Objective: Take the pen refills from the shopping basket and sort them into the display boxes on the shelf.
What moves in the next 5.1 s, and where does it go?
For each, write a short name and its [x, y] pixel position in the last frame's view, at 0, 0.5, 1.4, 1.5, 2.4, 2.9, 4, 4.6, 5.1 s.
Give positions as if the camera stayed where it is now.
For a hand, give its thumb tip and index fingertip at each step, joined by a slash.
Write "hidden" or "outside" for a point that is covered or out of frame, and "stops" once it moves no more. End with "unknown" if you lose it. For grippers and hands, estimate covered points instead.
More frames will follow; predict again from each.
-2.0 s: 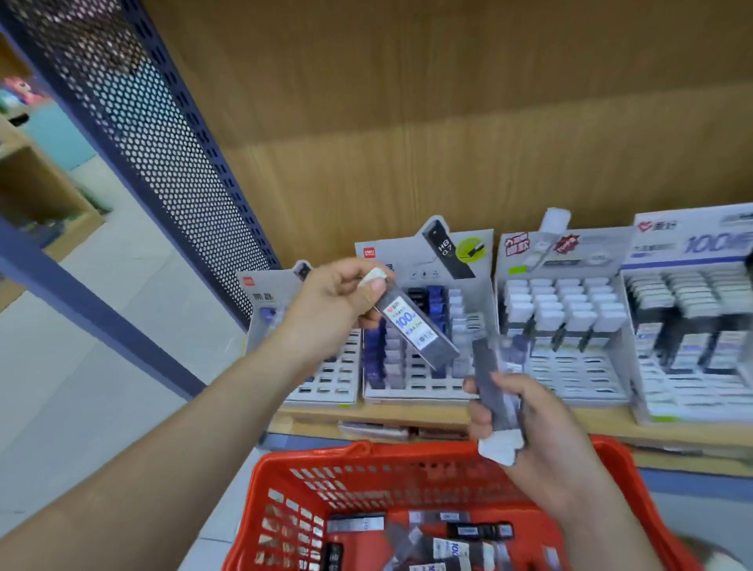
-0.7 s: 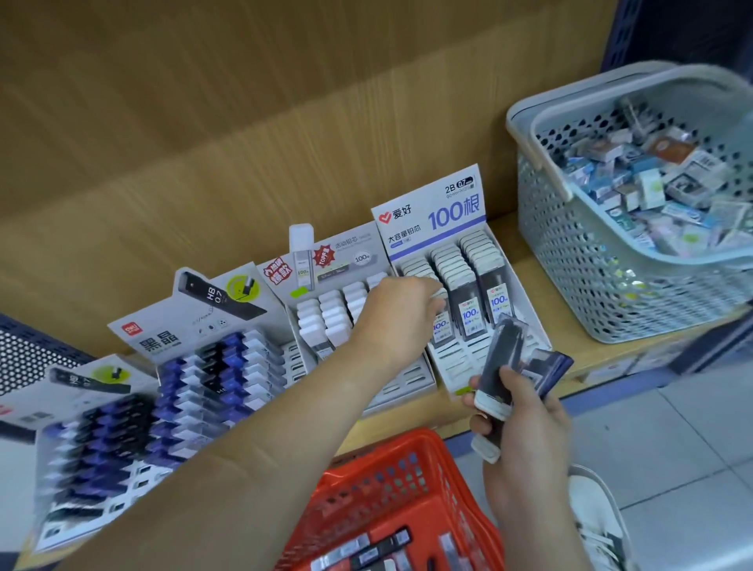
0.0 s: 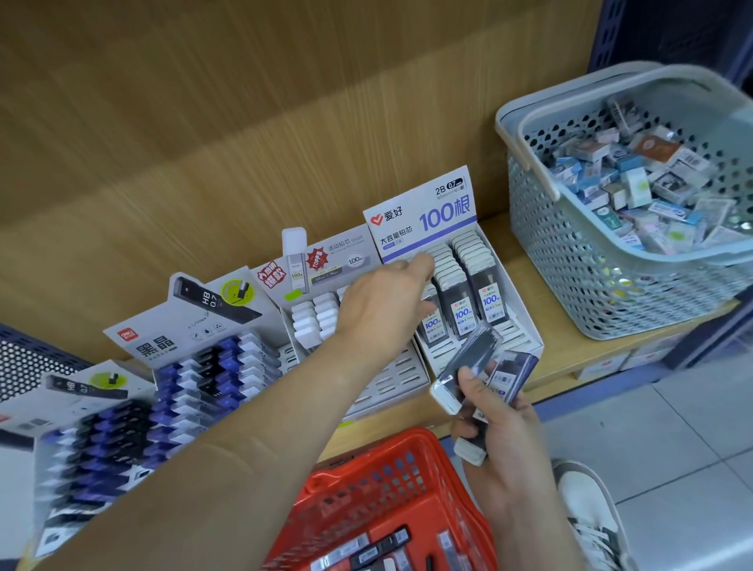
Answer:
white-capped 100-lead refill case: [465, 370] [445, 369] [426, 316] [430, 323] [434, 325] [434, 323] hidden hidden hidden
white-capped 100-lead refill case: [488, 409] [465, 402] [499, 403] [501, 404] [476, 383] [464, 376] [428, 321] [435, 333] [438, 332]
slim purple refill case: [515, 380] [494, 356] [540, 392] [541, 391] [504, 385] [500, 386] [496, 408] [486, 404] [467, 386]
left hand: [437, 294]/[422, 271] [432, 386]/[442, 366] [415, 295]/[420, 274] [421, 303]/[425, 281] [426, 297]/[427, 276] [450, 390]/[445, 382] [408, 307]/[417, 311] [422, 312]/[406, 331] [420, 306]/[432, 284]
right hand: [454, 373]/[463, 365] [444, 348]/[435, 355] [498, 382]/[495, 366] [501, 379]/[499, 363] [468, 365]/[468, 355] [462, 358]/[463, 371] [490, 374]/[481, 373] [478, 388]/[473, 371] [464, 383]/[470, 387]

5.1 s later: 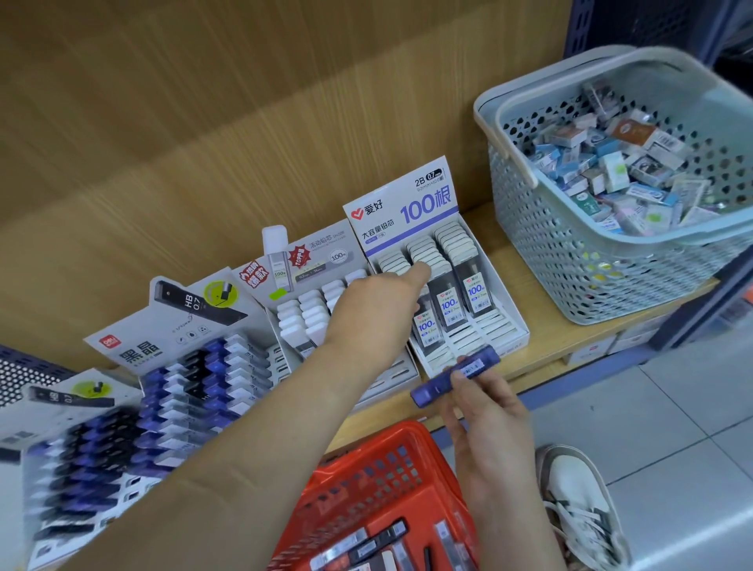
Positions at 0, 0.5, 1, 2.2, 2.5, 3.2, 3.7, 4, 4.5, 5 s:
slim purple refill case: [455, 377] [348, 393] [164, 472] [232, 433] stops
white-capped 100-lead refill case: hidden hidden hidden hidden hidden hidden hidden [332, 570] outside outside
left hand: [405, 299]/[415, 277] [344, 415]/[326, 391] [98, 488]/[108, 502] [195, 438]/[202, 417] outside outside outside outside outside outside
right hand: [451, 374]/[457, 377] [360, 380]/[354, 372] [258, 444]/[253, 478] [308, 461]/[292, 420] [346, 508]/[331, 507] outside/[409, 569] outside outside outside outside

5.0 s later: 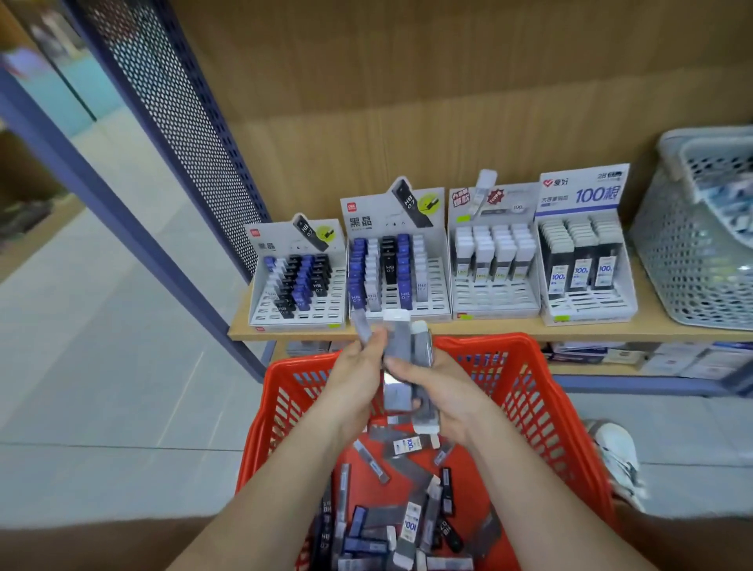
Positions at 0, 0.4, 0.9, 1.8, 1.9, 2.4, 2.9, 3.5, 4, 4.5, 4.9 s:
slim pale lavender refill case: [361, 326] [364, 321] [368, 314] [262, 299] [262, 300] [272, 299] [270, 299] hidden hidden hidden hidden
white-capped 100-lead refill case: [398, 360] [424, 332] [411, 320] [336, 319] [338, 321] [348, 327] [337, 318] [367, 273] [530, 223] [592, 259] [588, 270]
white-capped 100-lead refill case: [421, 359] [439, 325] [427, 315] [341, 302] [344, 304] [357, 310] [360, 311] [407, 283] [568, 279] [633, 307] [630, 314]
white-capped 100-lead refill case: [426, 398] [435, 368] [412, 355] [349, 333] [353, 335] [365, 343] [364, 336] [414, 316] [570, 291] [634, 329] [635, 336]
left hand: [387, 326]/[407, 338] [372, 330]/[394, 300] [363, 315]/[363, 295] [250, 291]/[252, 295] [252, 291]/[254, 295] [261, 294]/[265, 298] [263, 289]/[270, 290] [346, 244]/[350, 238] [515, 200]/[525, 184] [601, 242]/[606, 231] [601, 249]/[603, 241]
right hand: [378, 364]/[376, 358] [397, 325]/[394, 326] [380, 322]/[385, 320] [317, 308]/[318, 318] [320, 309]/[321, 314] [338, 317]/[340, 319] [331, 312]/[333, 310] [384, 272]/[377, 287] [570, 261]/[560, 255] [633, 297]/[636, 291] [630, 307]/[638, 300]

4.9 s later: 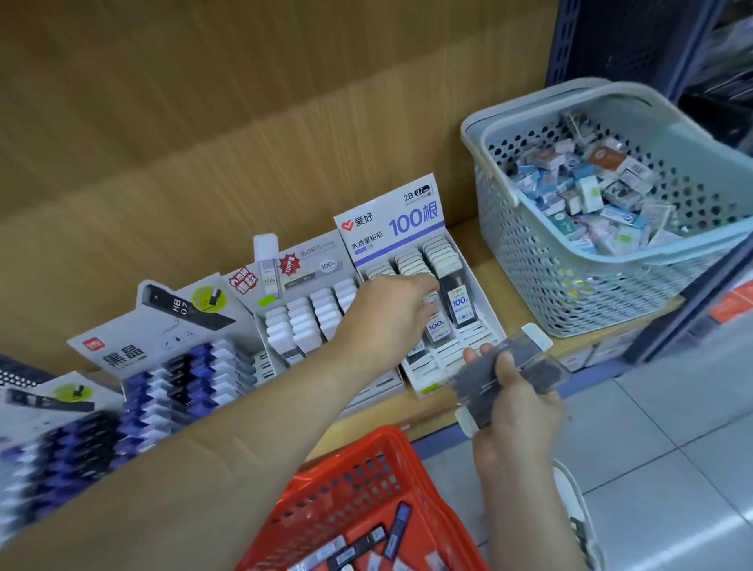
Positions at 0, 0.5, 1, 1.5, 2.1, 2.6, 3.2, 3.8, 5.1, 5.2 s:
white-capped 100-lead refill case: [500, 363] [485, 357] [444, 363] [444, 286] [463, 302] [469, 303] [468, 302] [467, 299] hidden hidden
white-capped 100-lead refill case: [513, 394] [500, 397] [446, 420] [488, 405] [505, 400] [500, 370] [485, 331] [424, 307] [474, 314] [473, 313]
left hand: [435, 296]/[437, 280] [439, 291]/[440, 263] [435, 317]/[436, 303] [429, 255]/[424, 257] [468, 271]/[459, 266] [477, 268]/[460, 267] [471, 279]/[478, 255] [436, 318]/[421, 283] [469, 288]/[468, 292] [468, 283]/[473, 267]
right hand: [497, 353]/[501, 344] [494, 342]/[489, 337] [461, 329]/[414, 346] [485, 371]/[495, 351] [486, 389]/[502, 362] [497, 361]/[503, 353] [494, 348]/[510, 341] [445, 334]/[439, 323] [479, 378]/[475, 352] [479, 378]/[475, 353]

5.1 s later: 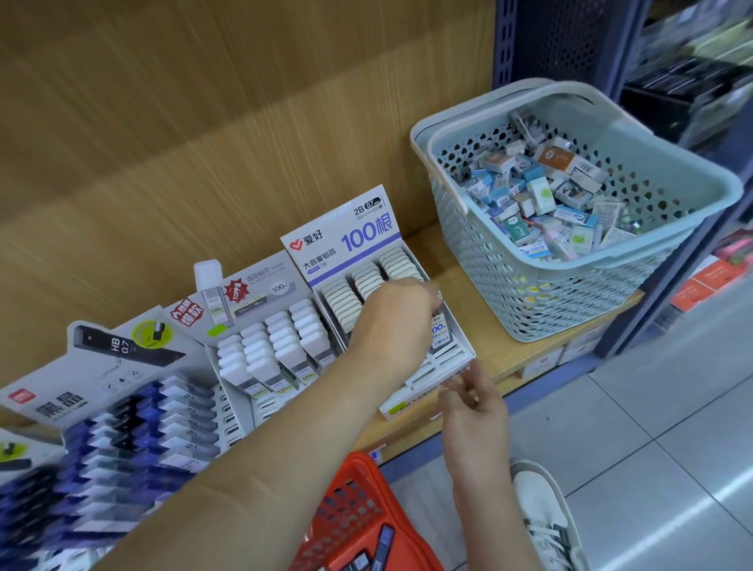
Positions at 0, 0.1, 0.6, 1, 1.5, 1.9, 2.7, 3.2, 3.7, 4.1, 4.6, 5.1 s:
white-capped 100-lead refill case: hidden hidden hidden hidden hidden outside outside outside outside outside [218, 444] [386, 339]
white-capped 100-lead refill case: hidden hidden hidden hidden hidden hidden hidden outside outside outside [339, 417] [503, 368]
slim pale lavender refill case: hidden hidden hidden hidden hidden hidden outside outside outside outside [350, 475] [502, 410]
slim black refill case: hidden hidden hidden hidden outside outside outside outside outside outside [346, 548] [465, 461]
left hand: [428, 301]/[428, 305] [426, 296]/[430, 278] [353, 363]/[361, 357] outside outside outside outside outside outside outside [204, 399]/[165, 394] [382, 313]/[373, 290]
right hand: [445, 393]/[438, 368] [445, 393]/[437, 369] [440, 379]/[432, 355] [319, 558]/[317, 567] outside outside outside outside outside outside [292, 436]/[302, 448] [498, 355]/[475, 357]

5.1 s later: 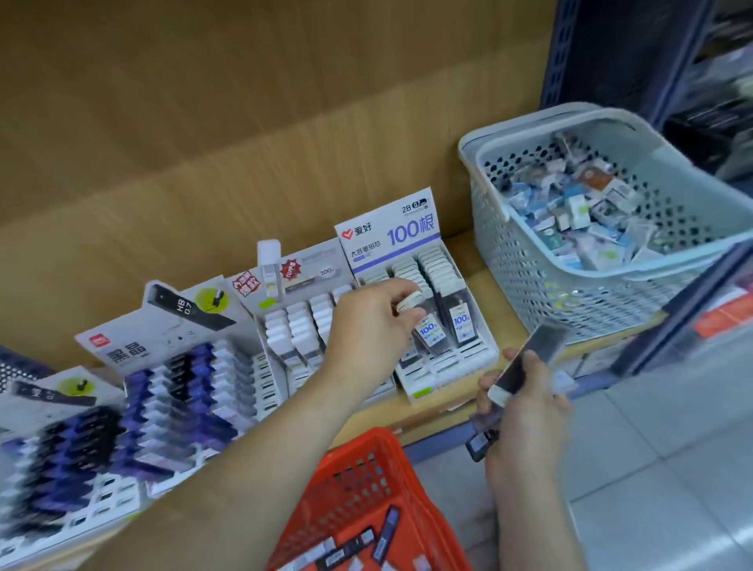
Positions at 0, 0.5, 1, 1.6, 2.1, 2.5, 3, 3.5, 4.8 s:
white-capped 100-lead refill case: [528, 363] [522, 364] [507, 364] [453, 362] [413, 352] [386, 327] [407, 346] [410, 345] [351, 362]
slim pale lavender refill case: [524, 400] [518, 404] [502, 402] [477, 401] [476, 389] [482, 410] [481, 410] [469, 421] [270, 474]
slim black refill case: [485, 441] [481, 445] [471, 449] [461, 460] [462, 456] [461, 439] [457, 442] [450, 455] [296, 514]
left hand: [421, 302]/[414, 281] [427, 311]/[422, 294] [439, 298]/[439, 285] [465, 418]/[457, 348] [377, 344]/[397, 340] [368, 305]/[369, 313] [403, 321]/[391, 332] [406, 320]/[400, 296] [225, 426]/[249, 418]
right hand: [525, 351]/[503, 350] [513, 356]/[495, 355] [496, 359]/[480, 360] [450, 365]/[443, 378] [444, 344]/[440, 348] [477, 384]/[477, 376] [473, 392]/[480, 374] [485, 361]/[461, 355] [237, 425]/[253, 450]

